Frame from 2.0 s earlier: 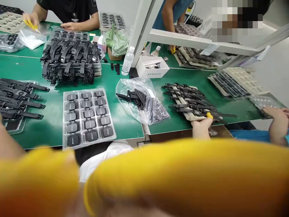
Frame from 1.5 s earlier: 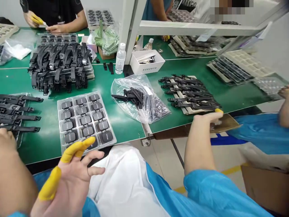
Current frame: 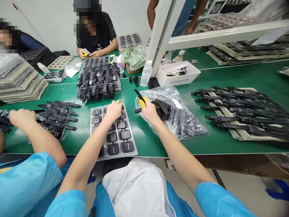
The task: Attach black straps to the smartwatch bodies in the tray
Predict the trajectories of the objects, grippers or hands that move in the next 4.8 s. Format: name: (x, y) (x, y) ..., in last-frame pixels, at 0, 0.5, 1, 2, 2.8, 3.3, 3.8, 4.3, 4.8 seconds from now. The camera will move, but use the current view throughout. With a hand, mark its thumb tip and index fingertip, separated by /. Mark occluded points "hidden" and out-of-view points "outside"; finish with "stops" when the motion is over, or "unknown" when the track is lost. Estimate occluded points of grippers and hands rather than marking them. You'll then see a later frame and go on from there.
black smartwatch body: (119, 107) (121, 100) (127, 107) (128, 107) (129, 108) (128, 108) (121, 99) (126, 106) (127, 107)
pair of black straps: (140, 96) (138, 101) (132, 111) (134, 112) (136, 114) (135, 114) (131, 108) (132, 111) (132, 111)
left hand: (121, 109)/(122, 109) (122, 101)/(122, 100) (125, 108)/(132, 102) (126, 107)/(133, 103) (128, 108)/(133, 105) (127, 108)/(132, 106) (123, 97)/(120, 97) (127, 106)/(131, 100) (126, 108)/(133, 103)
right hand: (140, 101)/(140, 99) (137, 100)/(140, 101) (128, 105)/(129, 111) (131, 103)/(131, 110) (132, 102)/(133, 110) (131, 102)/(131, 110) (129, 103)/(129, 111) (128, 106)/(129, 109) (128, 106)/(130, 110)

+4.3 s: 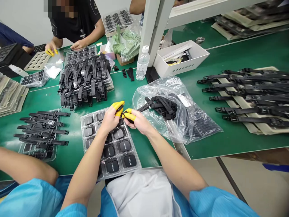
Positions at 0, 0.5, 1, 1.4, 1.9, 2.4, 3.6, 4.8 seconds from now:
black smartwatch body: (121, 111) (122, 112) (124, 111) (125, 113) (112, 106) (112, 112) stops
pair of black straps: (129, 118) (129, 118) (130, 117) (130, 122) (122, 109) (124, 112) stops
left hand: (121, 111)/(125, 103) (120, 113)/(129, 107) (123, 114)/(129, 106) (124, 114)/(129, 108) (103, 107)/(106, 104) (100, 110)/(101, 108) (114, 121)/(121, 113) (115, 119)/(113, 115)
right hand: (122, 114)/(125, 116) (123, 114)/(126, 117) (126, 110)/(129, 114) (125, 111)/(129, 115) (125, 111)/(124, 114) (136, 109)/(131, 106) (115, 125)/(118, 125) (118, 120)/(120, 126)

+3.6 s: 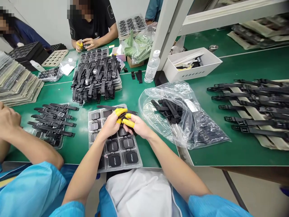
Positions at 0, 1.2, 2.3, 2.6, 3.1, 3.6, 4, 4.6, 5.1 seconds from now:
black smartwatch body: (122, 116) (119, 115) (125, 117) (126, 118) (121, 112) (118, 109) (107, 113) stops
black smartwatch body: (95, 116) (95, 116) (95, 116) (95, 116) (95, 116) (95, 116) (95, 116) (95, 116) (114, 109)
pair of black straps: (130, 125) (133, 125) (131, 126) (132, 123) (128, 116) (109, 109) (104, 110) (94, 111) (94, 111)
pair of black straps: hidden hidden hidden hidden hidden hidden (156, 106) (159, 103) (140, 118)
left hand: (120, 118)/(127, 111) (122, 115)/(120, 112) (122, 119)/(130, 111) (125, 121)/(130, 113) (117, 116)/(122, 106) (100, 113)/(104, 112) (101, 112)/(103, 112) (95, 118)/(95, 118) (115, 110)/(115, 105)
right hand: (122, 121)/(124, 121) (125, 116)/(126, 123) (125, 118)/(128, 120) (125, 119)/(129, 120) (125, 118)/(125, 117) (132, 116)/(132, 118) (158, 110)/(157, 105) (153, 102)/(155, 97) (138, 109)/(138, 111)

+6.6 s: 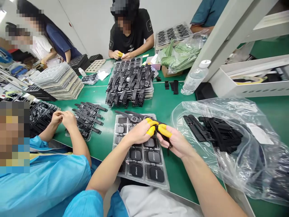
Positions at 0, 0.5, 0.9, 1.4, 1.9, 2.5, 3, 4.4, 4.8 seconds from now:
black smartwatch body: (155, 127) (143, 118) (149, 120) (154, 124) (156, 127) (155, 126) (147, 116) (121, 120) (121, 120)
pair of black straps: (165, 137) (159, 132) (160, 130) (161, 133) (161, 132) (161, 132) (153, 121) (112, 117) (112, 117)
left hand: (153, 129)/(160, 124) (147, 116)/(144, 115) (152, 121)/(152, 114) (152, 126)/(162, 121) (155, 129)/(162, 121) (155, 129)/(162, 122) (131, 118)/(134, 116) (149, 131)/(146, 131) (151, 131)/(148, 129)

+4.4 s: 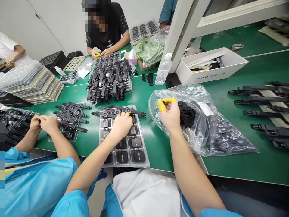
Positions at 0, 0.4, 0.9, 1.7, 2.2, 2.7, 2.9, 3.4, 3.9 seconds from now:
black smartwatch body: (131, 120) (132, 120) (131, 113) (133, 118) (133, 118) (135, 120) (134, 120) (122, 112) (98, 108)
pair of black straps: hidden (154, 107) (149, 109) (139, 128) (139, 126) (141, 126) (140, 126) (137, 120) (140, 124)
left hand: (130, 122)/(128, 122) (132, 121)/(130, 121) (132, 117)/(131, 114) (129, 121)/(137, 113) (132, 119)/(138, 113) (134, 123)/(137, 117) (133, 122)/(137, 118) (126, 110)/(124, 109) (103, 103)/(102, 106)

